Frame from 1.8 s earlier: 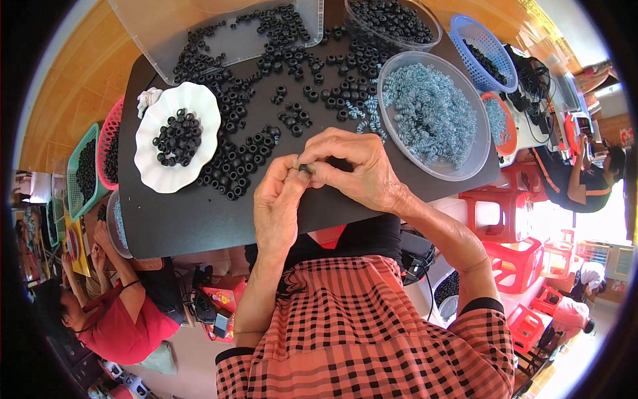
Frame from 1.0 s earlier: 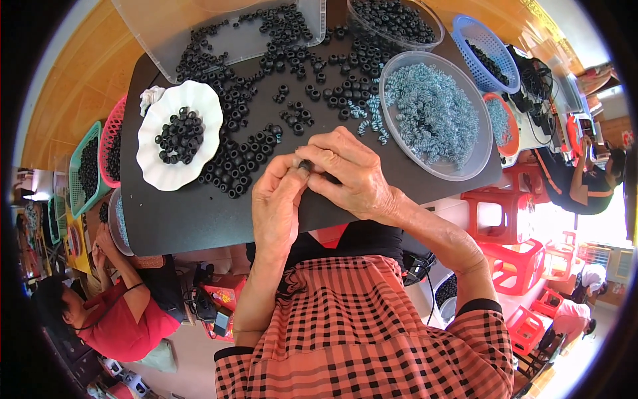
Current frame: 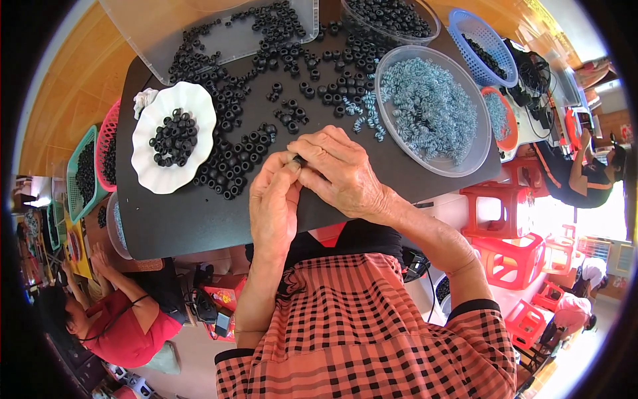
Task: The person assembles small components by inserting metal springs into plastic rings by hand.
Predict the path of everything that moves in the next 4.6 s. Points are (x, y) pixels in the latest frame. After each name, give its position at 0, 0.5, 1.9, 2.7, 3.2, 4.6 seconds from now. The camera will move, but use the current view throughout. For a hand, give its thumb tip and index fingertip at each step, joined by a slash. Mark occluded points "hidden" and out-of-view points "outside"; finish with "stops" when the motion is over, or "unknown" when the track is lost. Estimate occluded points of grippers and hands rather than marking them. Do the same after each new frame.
black plastic ring: hidden hidden hidden (282, 130) (310, 164) (301, 180)
left hand: (287, 165)/(299, 156) (285, 163)/(299, 153) (314, 179)/(324, 176) (295, 168)/(306, 158) (310, 172)/(307, 156) (302, 187)/(302, 173)
right hand: (301, 171)/(296, 149) (301, 168)/(295, 146) (288, 126)/(274, 120) (292, 136)/(282, 127) (322, 164)/(321, 157) (276, 144)/(272, 138)

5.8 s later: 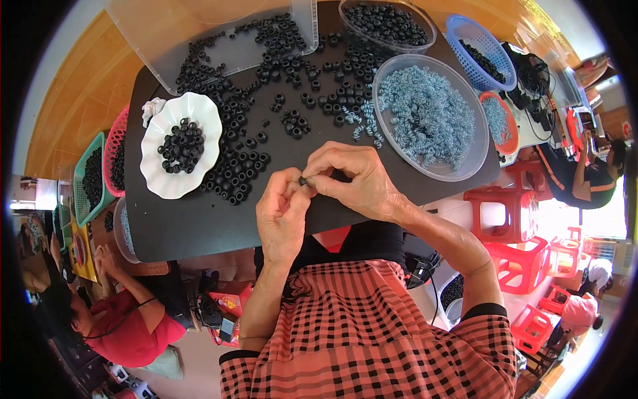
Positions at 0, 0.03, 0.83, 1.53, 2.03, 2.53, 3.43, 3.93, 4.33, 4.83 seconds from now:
left hand: (304, 186)/(304, 179) (304, 187)/(304, 179) (305, 187)/(305, 177) (303, 187)/(303, 173) (299, 185)/(300, 176) (301, 184)/(303, 176) (296, 180)/(306, 166) (295, 178)/(307, 169) (295, 178)/(306, 170) (293, 175)/(303, 165)
right hand: (317, 181)/(310, 178) (317, 182)/(310, 178) (285, 130)/(270, 124) (317, 178)/(308, 174) (317, 179)/(305, 178) (318, 177)/(307, 173) (314, 183)/(296, 167) (312, 181)/(300, 160) (312, 183)/(299, 158) (315, 176)/(297, 157)

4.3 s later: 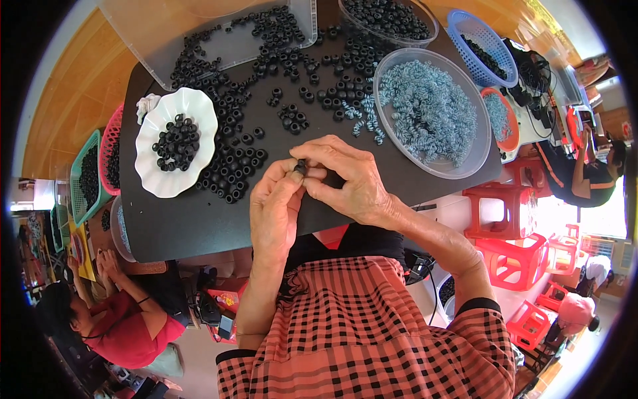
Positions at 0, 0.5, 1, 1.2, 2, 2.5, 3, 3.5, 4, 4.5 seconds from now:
black plastic ring: (301, 167) (302, 165) (303, 169) (305, 168) (310, 169) (304, 166) (305, 166) (308, 164) (331, 161) hidden
left hand: (294, 174)/(305, 166) (292, 171)/(302, 160) (299, 174)/(306, 163) (301, 174)/(307, 163) (303, 176)/(313, 165) (297, 171)/(309, 161) (297, 169)/(309, 160) (296, 167)/(316, 170) (279, 165)/(308, 169) (303, 173)/(326, 179)
right hand: (312, 179)/(298, 154) (314, 172)/(296, 152) (317, 169)/(304, 161) (317, 168)/(303, 161) (324, 165)/(308, 163) (314, 177)/(298, 156) (314, 177)/(299, 161) (311, 174)/(304, 153) (331, 169)/(333, 154) (409, 5)/outside

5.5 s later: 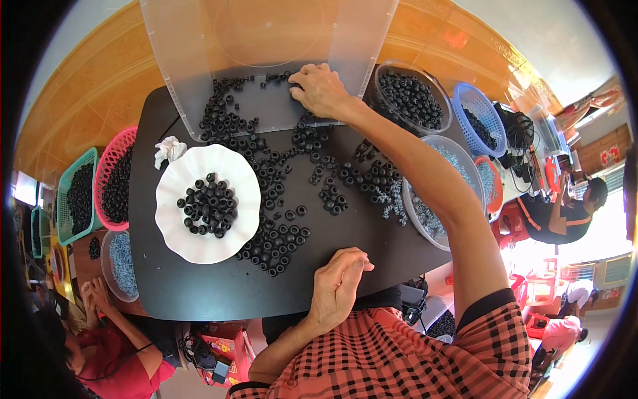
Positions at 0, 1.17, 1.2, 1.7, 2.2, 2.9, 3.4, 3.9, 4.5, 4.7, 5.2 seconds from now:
black plastic ring: hidden hidden hidden hidden (374, 240) (374, 240) (374, 240) (369, 244) (359, 249) (357, 251) (353, 252)
handful of black plastic rings: (297, 88) (319, 202) (319, 206) (345, 212) (345, 212) (345, 212) (345, 212) (345, 212) (345, 212) hidden hidden
left hand: (357, 260)/(366, 259) (353, 254)/(360, 253) (353, 253)/(359, 252) (349, 253)/(355, 251) (350, 255)/(356, 251) (350, 254)/(356, 251) (352, 255)/(358, 251) (346, 253)/(352, 249) (342, 249)/(345, 244) (340, 246)/(342, 240) (342, 252)/(345, 239)
right hand: (295, 92)/(292, 80) (326, 193)/(315, 184) (327, 194)/(317, 185) (384, 194)/(375, 185) (379, 200)/(379, 200) (378, 196)/(379, 196) (372, 203)/(372, 199) (368, 247)/(362, 240) (359, 253)/(356, 240) (356, 254)/(353, 242) (374, 202)/(373, 199)

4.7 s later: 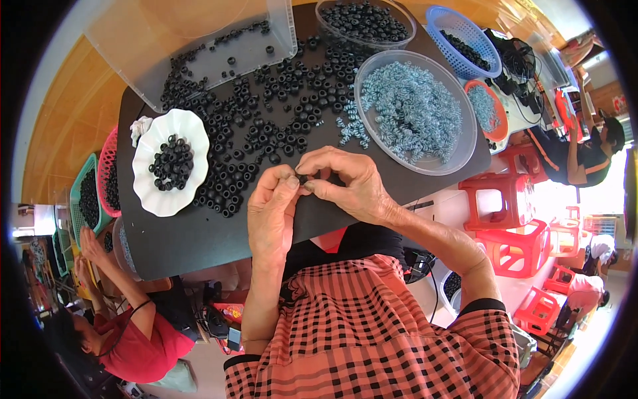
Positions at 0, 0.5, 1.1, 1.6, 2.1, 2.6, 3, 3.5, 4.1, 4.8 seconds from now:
small black plastic plug: hidden hidden hidden hidden hidden hidden hidden (287, 139) (298, 168) (296, 178)
left hand: (291, 179)/(294, 173) (294, 185)/(298, 171) (289, 181)/(296, 174) (298, 182)/(299, 175) (301, 184)/(303, 175) (300, 184)/(308, 173) (301, 185)/(310, 177) (290, 182)/(301, 173) stops
right hand: (312, 187)/(304, 173) (331, 130)/(329, 127) (310, 176)/(304, 167) (314, 178)/(309, 170) (314, 179)/(309, 174) (311, 162)/(311, 158) (296, 123)/(284, 116) (299, 139)/(288, 134) (306, 169)/(295, 164) (308, 174)/(293, 168)

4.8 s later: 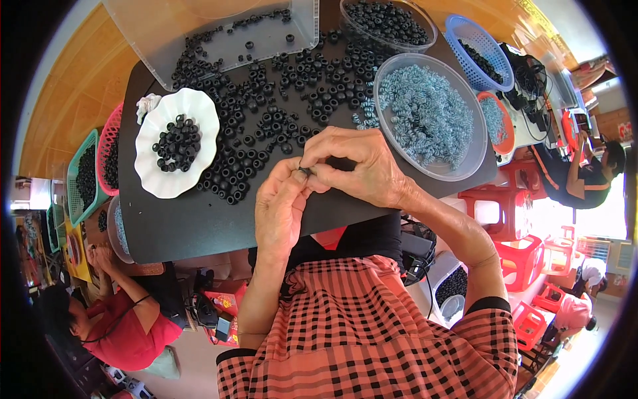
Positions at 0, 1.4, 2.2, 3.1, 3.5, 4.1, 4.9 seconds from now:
left hand: (296, 172)/(312, 161) (298, 173)/(311, 164) (304, 173)/(315, 166) (308, 176)/(315, 169) (299, 172)/(312, 161) (306, 174)/(312, 162) (316, 177)/(315, 166)

